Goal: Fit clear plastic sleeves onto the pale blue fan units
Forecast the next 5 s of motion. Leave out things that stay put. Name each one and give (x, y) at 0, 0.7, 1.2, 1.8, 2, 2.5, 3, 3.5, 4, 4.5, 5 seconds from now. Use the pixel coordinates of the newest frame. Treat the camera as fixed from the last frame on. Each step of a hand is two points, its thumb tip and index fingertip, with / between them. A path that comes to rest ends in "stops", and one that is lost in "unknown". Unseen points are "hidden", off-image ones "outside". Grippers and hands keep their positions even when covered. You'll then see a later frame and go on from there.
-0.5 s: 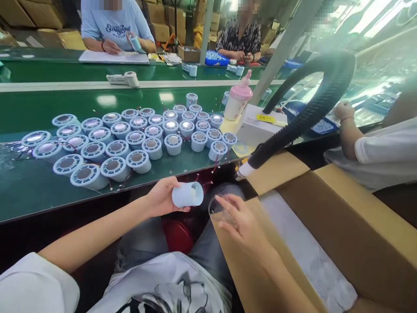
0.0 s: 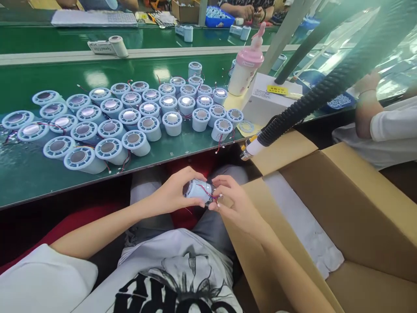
pale blue fan unit: (199, 191) (202, 194) (215, 183) (232, 161) (232, 164) (228, 172) (215, 197) (211, 202) (210, 205) (232, 170) (225, 172)
clear plastic sleeve: (214, 194) (212, 197) (222, 187) (239, 167) (239, 170) (235, 176) (221, 199) (217, 204) (215, 207) (241, 178) (238, 179)
left hand: (205, 203)/(206, 183) (202, 204)/(210, 179) (212, 195)/(218, 168) (238, 158)/(237, 150) (237, 161)/(233, 154) (227, 173)/(227, 158) (205, 215)/(222, 180) (204, 221)/(221, 187) (200, 225)/(221, 187) (233, 177)/(236, 161) (222, 179)/(234, 171)
right hand: (210, 202)/(213, 203) (212, 211)/(210, 194) (223, 200)/(228, 183) (235, 175)/(243, 165) (230, 180)/(237, 168) (227, 191)/(243, 171) (225, 216)/(229, 192) (223, 220)/(225, 195) (228, 206)/(223, 196) (250, 173)/(240, 174) (243, 167)/(234, 172)

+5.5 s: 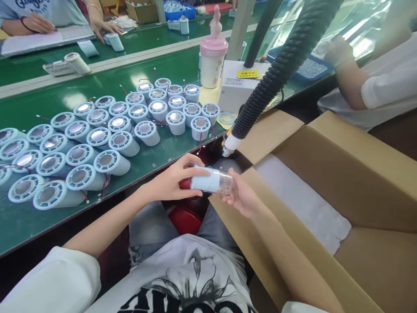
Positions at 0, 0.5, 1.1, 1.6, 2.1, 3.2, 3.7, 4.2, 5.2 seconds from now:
pale blue fan unit: (206, 180) (204, 182) (204, 194) (202, 202) (203, 207) (205, 215) (205, 216) (206, 216) (205, 220)
clear plastic sleeve: (222, 183) (222, 186) (211, 196) (205, 206) (205, 210) (206, 218) (206, 218) (207, 219) (206, 226)
left hand: (200, 193)/(211, 178) (196, 192)/(210, 189) (196, 217)/(202, 166) (190, 223)/(204, 182) (192, 230)/(204, 189) (189, 240)/(207, 198) (190, 243)/(205, 203) (193, 244)/(207, 199) (190, 246)/(206, 206)
right hand: (227, 169)/(212, 179) (225, 173)/(213, 188) (219, 182)/(211, 193) (213, 222)/(211, 197) (211, 229)/(211, 203) (214, 198)/(214, 215) (216, 196)/(199, 224) (216, 193)/(202, 230) (207, 244)/(208, 213)

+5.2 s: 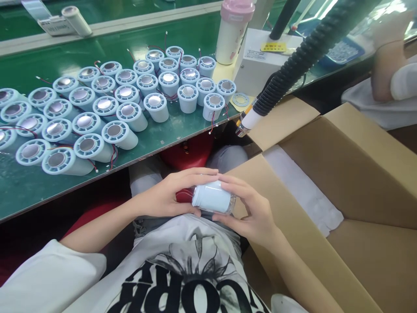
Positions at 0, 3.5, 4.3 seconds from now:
pale blue fan unit: (212, 197) outside outside
pale blue fan unit: hidden (170, 180) (184, 179)
clear plastic sleeve: hidden (269, 175) (200, 176)
left hand: (198, 217)/(219, 179) (168, 158)/(177, 168) (193, 198)/(193, 166)
right hand: (215, 216)/(221, 186) (264, 181)/(252, 172) (202, 171)/(201, 181)

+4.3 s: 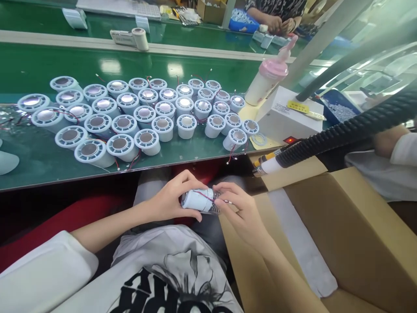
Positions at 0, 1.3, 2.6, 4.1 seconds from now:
pale blue fan unit: (197, 199) (210, 210) (210, 214) (210, 225)
clear plastic sleeve: (215, 202) (216, 212) (216, 216) (216, 227)
left hand: (202, 221)/(209, 189) (201, 233)/(221, 193) (199, 234)/(220, 193) (196, 254)/(221, 203)
right hand: (219, 198)/(215, 206) (222, 229)/(223, 200) (231, 204)/(221, 214) (228, 221)/(224, 220)

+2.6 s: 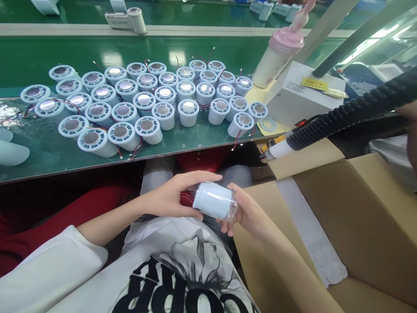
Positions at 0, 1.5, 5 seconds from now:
pale blue fan unit: (212, 200) (212, 210) hidden
clear plastic sleeve: (218, 202) (218, 212) hidden
pale blue fan unit: (188, 112) (188, 112) (199, 177)
left hand: (201, 220)/(223, 179) (198, 238)/(224, 188) (201, 146)/(211, 170)
right hand: (234, 189)/(224, 200) (231, 206)/(227, 206) (303, 188)/(296, 190)

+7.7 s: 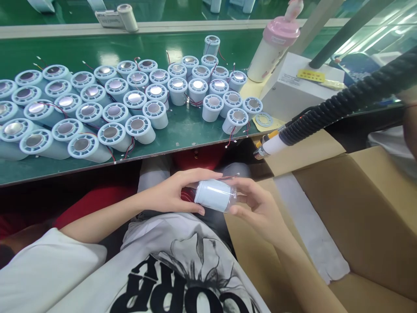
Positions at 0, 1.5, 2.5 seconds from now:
left hand: (204, 214)/(223, 175) (202, 223)/(224, 181) (205, 218)/(221, 181)
right hand: (228, 207)/(227, 185) (236, 190)/(229, 194) (226, 185)/(217, 209)

